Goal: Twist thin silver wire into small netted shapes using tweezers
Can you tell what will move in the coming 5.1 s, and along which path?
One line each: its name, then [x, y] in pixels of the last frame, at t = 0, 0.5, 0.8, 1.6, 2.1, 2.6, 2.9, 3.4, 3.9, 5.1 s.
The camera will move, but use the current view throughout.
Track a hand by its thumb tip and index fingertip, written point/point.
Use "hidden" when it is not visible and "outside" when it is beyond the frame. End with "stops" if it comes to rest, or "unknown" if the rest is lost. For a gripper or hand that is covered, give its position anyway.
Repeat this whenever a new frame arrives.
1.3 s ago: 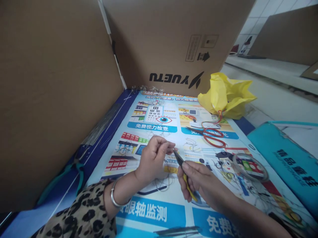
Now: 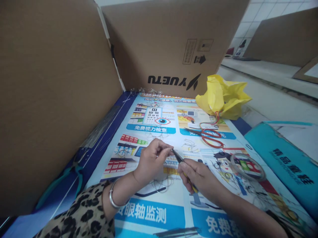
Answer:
left hand: [170, 148]/[169, 149] [170, 146]/[165, 147] [169, 145]/[165, 147] [170, 149]/[166, 151] [170, 148]/[164, 148] [170, 148]/[164, 149] [171, 147]/[164, 149] [170, 146]/[163, 148] [171, 147]/[165, 149] [172, 147]/[169, 146]

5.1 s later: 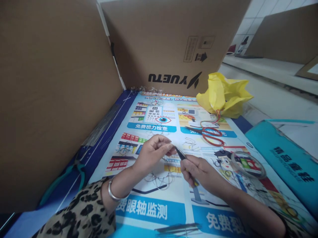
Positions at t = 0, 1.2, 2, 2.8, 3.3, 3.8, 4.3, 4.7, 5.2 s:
yellow-handled needle-nose pliers: [185, 160] [182, 164] [183, 162] [183, 162] [183, 164] [183, 164] [183, 162] [183, 164] [180, 166]
left hand: [173, 145]/[170, 144] [169, 145]/[172, 142] [167, 151]/[170, 154] [166, 153]/[169, 155] [165, 154]/[167, 159] [163, 154]/[166, 158] [164, 154]/[167, 158] [164, 155]/[165, 161] [172, 148]/[176, 143]
right hand: [182, 160]/[185, 173] [180, 163]/[185, 178] [181, 162]/[187, 175] [181, 162]/[187, 175] [181, 165]/[187, 173] [182, 166]/[186, 171] [181, 165]/[189, 174] [181, 166]/[189, 174] [179, 167]/[185, 180]

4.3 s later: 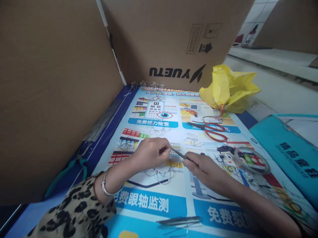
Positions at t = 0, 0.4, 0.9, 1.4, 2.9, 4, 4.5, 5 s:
yellow-handled needle-nose pliers: [185, 157] [184, 159] [182, 162] [191, 153] [191, 158] [186, 145] [188, 148] [189, 148]
left hand: [166, 150]/[168, 153] [165, 151]/[167, 156] [174, 143]/[178, 139] [172, 140]/[177, 142] [176, 145]/[177, 154] [176, 139]/[172, 142] [175, 139]/[174, 144] [174, 140]/[177, 145]
right hand: [183, 160]/[191, 169] [183, 162]/[191, 170] [181, 162]/[187, 175] [188, 158]/[193, 158] [196, 155]/[193, 156] [191, 142]/[189, 143] [186, 149]/[190, 151] [186, 150]/[188, 151]

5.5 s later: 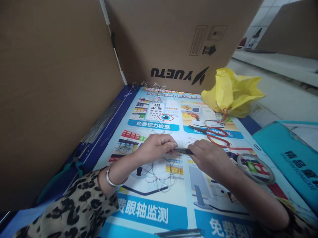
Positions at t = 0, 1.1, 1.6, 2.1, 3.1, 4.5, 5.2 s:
left hand: [176, 144]/[175, 150] [173, 138]/[177, 142] [172, 140]/[177, 144] [174, 140]/[179, 140] [172, 145]/[170, 152] stops
right hand: [191, 152]/[191, 153] [190, 152]/[188, 149] [191, 152]/[188, 150] [184, 154]/[186, 154] [189, 153]/[188, 153] [185, 154]/[187, 154] [183, 158]/[186, 158]

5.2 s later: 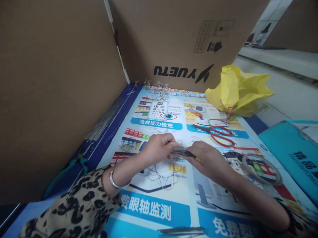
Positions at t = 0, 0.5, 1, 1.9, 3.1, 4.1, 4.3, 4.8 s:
yellow-handled needle-nose pliers: [189, 155] [189, 154] [189, 153] [191, 157] [190, 150] [199, 144] [200, 143] [198, 146]
silver wire net: [162, 169] [163, 170] [163, 170] [164, 170] [163, 168] [168, 140] [172, 141] [172, 141]
left hand: [178, 144]/[174, 149] [179, 145]/[175, 150] [179, 144]/[174, 149] [181, 147]/[179, 154] [175, 144]/[173, 148] [166, 139]/[165, 142] [174, 157]/[173, 159] [180, 176]/[177, 177]
right hand: [187, 156]/[189, 156] [194, 150]/[194, 155] [195, 150]/[194, 153] [186, 158]/[192, 161] [185, 151]/[190, 153] [192, 143]/[193, 148] [193, 143]/[195, 150] [191, 145]/[192, 149]

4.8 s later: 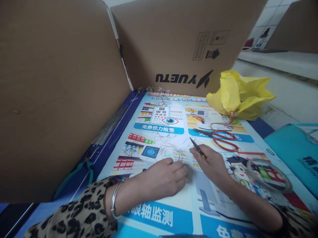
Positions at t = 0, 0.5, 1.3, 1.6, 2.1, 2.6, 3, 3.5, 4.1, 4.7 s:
silver wire net: [171, 148] [172, 150] [170, 155] [171, 155] [173, 154] [173, 154] [172, 158] [173, 160] [177, 161] [177, 163]
left hand: [181, 181]/[179, 181] [174, 159]/[174, 160] [164, 147]/[167, 147] [164, 146]/[168, 145] [163, 147]/[170, 146] [160, 147]/[167, 143] [166, 150]/[170, 149] [166, 148]/[170, 150] [168, 151]/[169, 154] [171, 153]/[171, 155]

